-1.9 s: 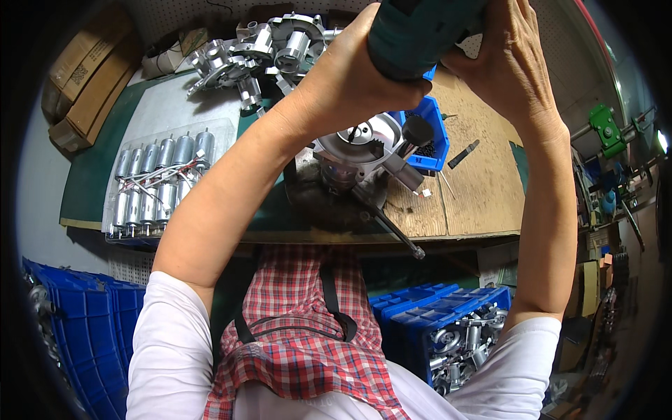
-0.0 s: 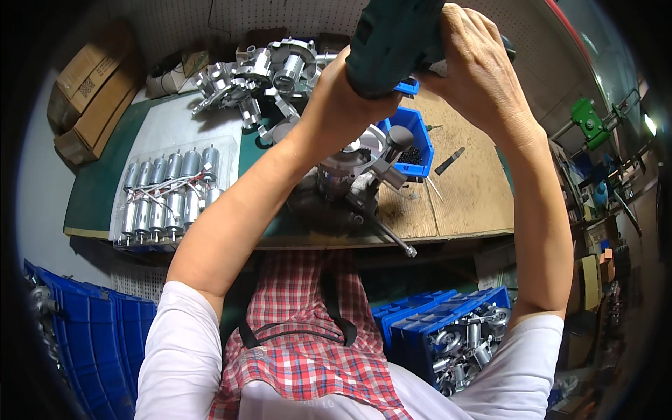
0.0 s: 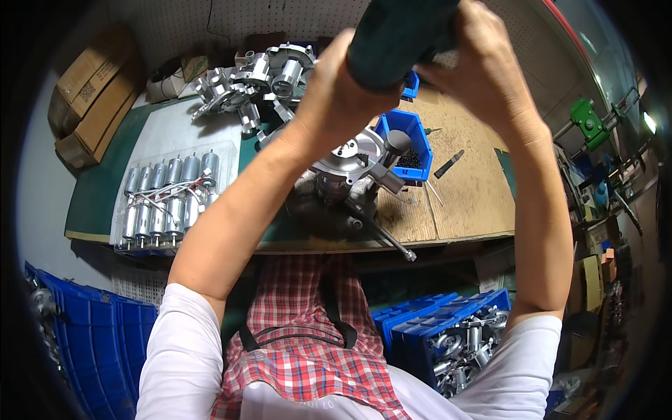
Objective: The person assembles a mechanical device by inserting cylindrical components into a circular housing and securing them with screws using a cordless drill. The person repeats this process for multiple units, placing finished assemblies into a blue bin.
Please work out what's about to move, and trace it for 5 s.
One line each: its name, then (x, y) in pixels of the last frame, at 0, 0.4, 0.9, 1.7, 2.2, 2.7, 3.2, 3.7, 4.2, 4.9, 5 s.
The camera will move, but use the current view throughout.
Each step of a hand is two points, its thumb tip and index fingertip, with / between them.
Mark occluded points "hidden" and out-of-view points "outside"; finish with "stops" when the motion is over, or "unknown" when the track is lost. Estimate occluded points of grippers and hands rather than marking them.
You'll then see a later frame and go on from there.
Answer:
teal cordless drill: (404, 37) (488, 126) (461, 190) (470, 196) stops
round silver metal housing: (349, 153) (349, 153) (349, 153) (340, 150) (361, 144) (461, 303) (531, 344) (521, 353) hidden hidden hidden
metal clamp lever: (383, 232) (383, 232) (366, 228) hidden hidden (301, 243) stops
left hand: (404, 84)/(389, 43) (419, 103)/(440, 52) (402, 276)/(407, 260) (335, 196)/(317, 169) (362, 192)/(366, 181) (366, 334)/(377, 301) (334, 274)/(336, 236) (291, 280)/(293, 244) (186, 204)/(190, 175) (228, 172)/(214, 149) (229, 177)/(218, 149)
right hand: (428, 69)/(444, 12) (466, 135)/(469, 86) (465, 201)/(470, 173) (370, 184)/(351, 209) (336, 227)/(333, 238) (419, 305)/(438, 279) (519, 342)/(526, 354) (516, 351)/(519, 356) (537, 328)/(545, 328) (422, 254)/(419, 244) (419, 258)/(415, 247)

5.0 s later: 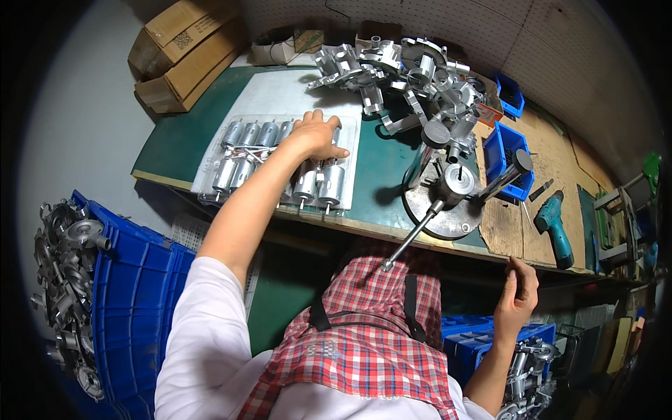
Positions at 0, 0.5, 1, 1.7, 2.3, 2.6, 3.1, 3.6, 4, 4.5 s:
round silver metal housing: (423, 61) (423, 61) (423, 61) (393, 37) (359, 296) (374, 294) (370, 286) (373, 288) (373, 287) (392, 269)
silver cylindrical motor: (332, 135) (325, 72) (487, 225) (502, 282) (403, 204) (451, 270) (391, 288) (379, 288) (377, 288) (424, 263)
left hand: (342, 153)/(333, 123) (320, 65)/(297, 38) (423, 84)/(408, 77) (359, 30)/(357, 46) (332, 269)/(333, 272) (373, 295)/(366, 276) (375, 302)/(377, 271) (367, 306)/(376, 264) (359, 304)/(377, 262) (333, 265)/(335, 236)
right hand: (512, 271)/(512, 261) (485, 256)/(485, 243) (466, 247)/(494, 222) (486, 288)/(502, 266) (378, 201)/(394, 180) (440, 262)/(449, 247) (380, 303)/(395, 274) (386, 301)/(388, 286) (379, 301)/(384, 287) (423, 256)/(414, 263)

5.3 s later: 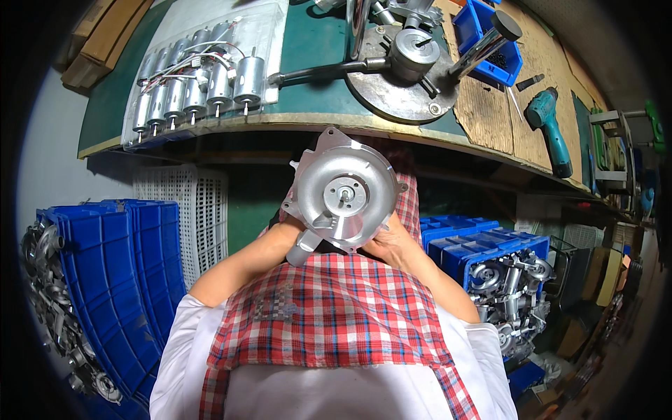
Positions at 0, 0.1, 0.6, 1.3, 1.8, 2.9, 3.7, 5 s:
round silver metal housing: (344, 193) (345, 193) (306, 169) (353, 163) (349, 174) (313, 176) (352, 164) (342, 158)
handful of small black screws: hidden hidden hidden hidden hidden (502, 60) (483, 97) (483, 103)
left hand: (352, 190)/(345, 154) (350, 190)/(344, 154) (341, 178)/(336, 145) (361, 166)/(358, 137) (352, 172)/(349, 152) (327, 182)/(323, 164) (360, 175)/(354, 153) (343, 164)/(343, 150)
right hand: (351, 192)/(341, 181) (350, 192)/(340, 181) (488, 117)/(488, 112) (391, 154)/(398, 142) (402, 187)/(387, 156) (489, 42)/(495, 49) (481, 111)/(481, 92) (496, 132)/(499, 132)

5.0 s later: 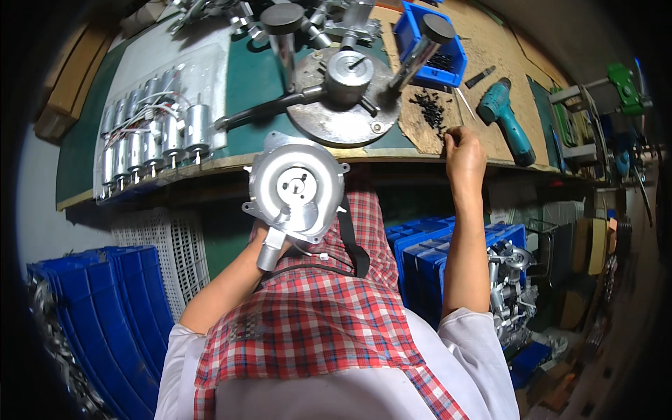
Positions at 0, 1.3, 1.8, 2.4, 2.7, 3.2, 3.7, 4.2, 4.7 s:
teal cordless drill: (504, 118) (504, 118) (503, 106) (400, 246) (387, 241) (388, 240) (388, 240) (380, 245) (380, 246)
round silver metal housing: (297, 188) (310, 199) (273, 228) (274, 223) (275, 224) (281, 229) stops
left hand: (299, 194)/(297, 179) (298, 198)/(296, 183) (266, 226)/(261, 206) (268, 224)/(265, 207) (271, 225)/(266, 205) (274, 231)/(268, 211) (273, 229)/(271, 208) (274, 229)/(271, 204) (276, 231)/(276, 205)
right hand: (449, 134)/(452, 134) (377, 176)/(388, 167) (503, 121)/(519, 110) (388, 277)/(388, 255) (373, 272)/(371, 260) (378, 273)/(374, 257) (377, 274)/(374, 260) (372, 279)/(367, 261) (373, 276)/(367, 253)

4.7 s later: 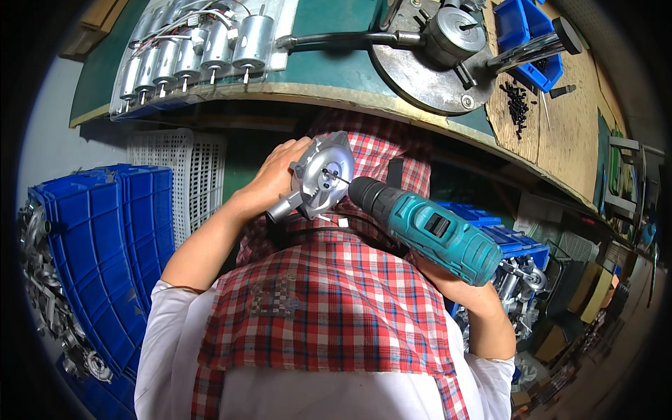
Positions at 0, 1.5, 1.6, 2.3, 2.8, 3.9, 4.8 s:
teal cordless drill: (430, 229) (428, 236) (428, 236) (589, 135) (577, 152) stops
round silver metal housing: (326, 175) (325, 172) (324, 172) (345, 25) outside outside outside
metal clamp lever: (338, 40) (338, 40) (338, 40) (338, 40) (338, 40) (362, 69) (383, 85)
left hand: (314, 179)/(320, 151) (313, 178)/(319, 147) (313, 178)/(318, 147) (390, 81)/(402, 34) (484, 23)/(479, 1) (459, 38)/(460, 12) (474, 36)/(467, 7)
right hand: (414, 259)/(417, 233) (413, 266)/(415, 238) (413, 266)/(415, 238) (582, 151)/(607, 136) (456, 76)/(445, 64) (312, 79)/(315, 80) (311, 71)/(319, 77)

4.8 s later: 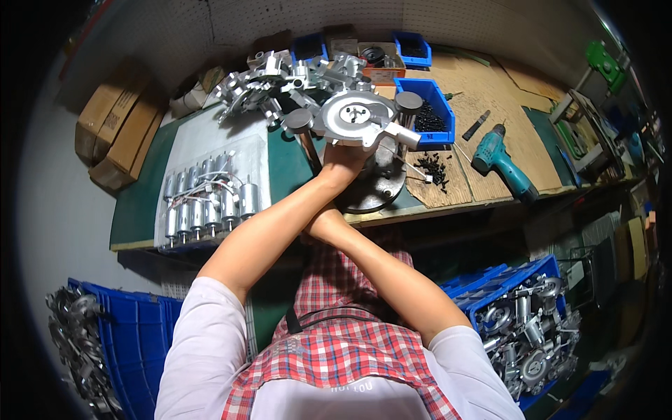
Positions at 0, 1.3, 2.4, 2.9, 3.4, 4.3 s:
teal cordless drill: (499, 161) (499, 161) (449, 20) (408, 5) (382, 6) (371, 14)
round silver metal housing: (355, 118) (369, 116) (360, 123) stops
metal clamp lever: (331, 208) (407, 188) (409, 198) stops
left hand: (379, 141)/(366, 122) (384, 140)/(380, 125) (423, 83)/(406, 29) (411, 61)/(385, 25) (396, 52)/(372, 24) (383, 52)/(360, 14)
right hand: (288, 213)/(295, 216) (453, 189)/(448, 170) (463, 70)/(469, 53) (415, 40)/(423, 19) (410, 22)/outside (405, 20)/outside

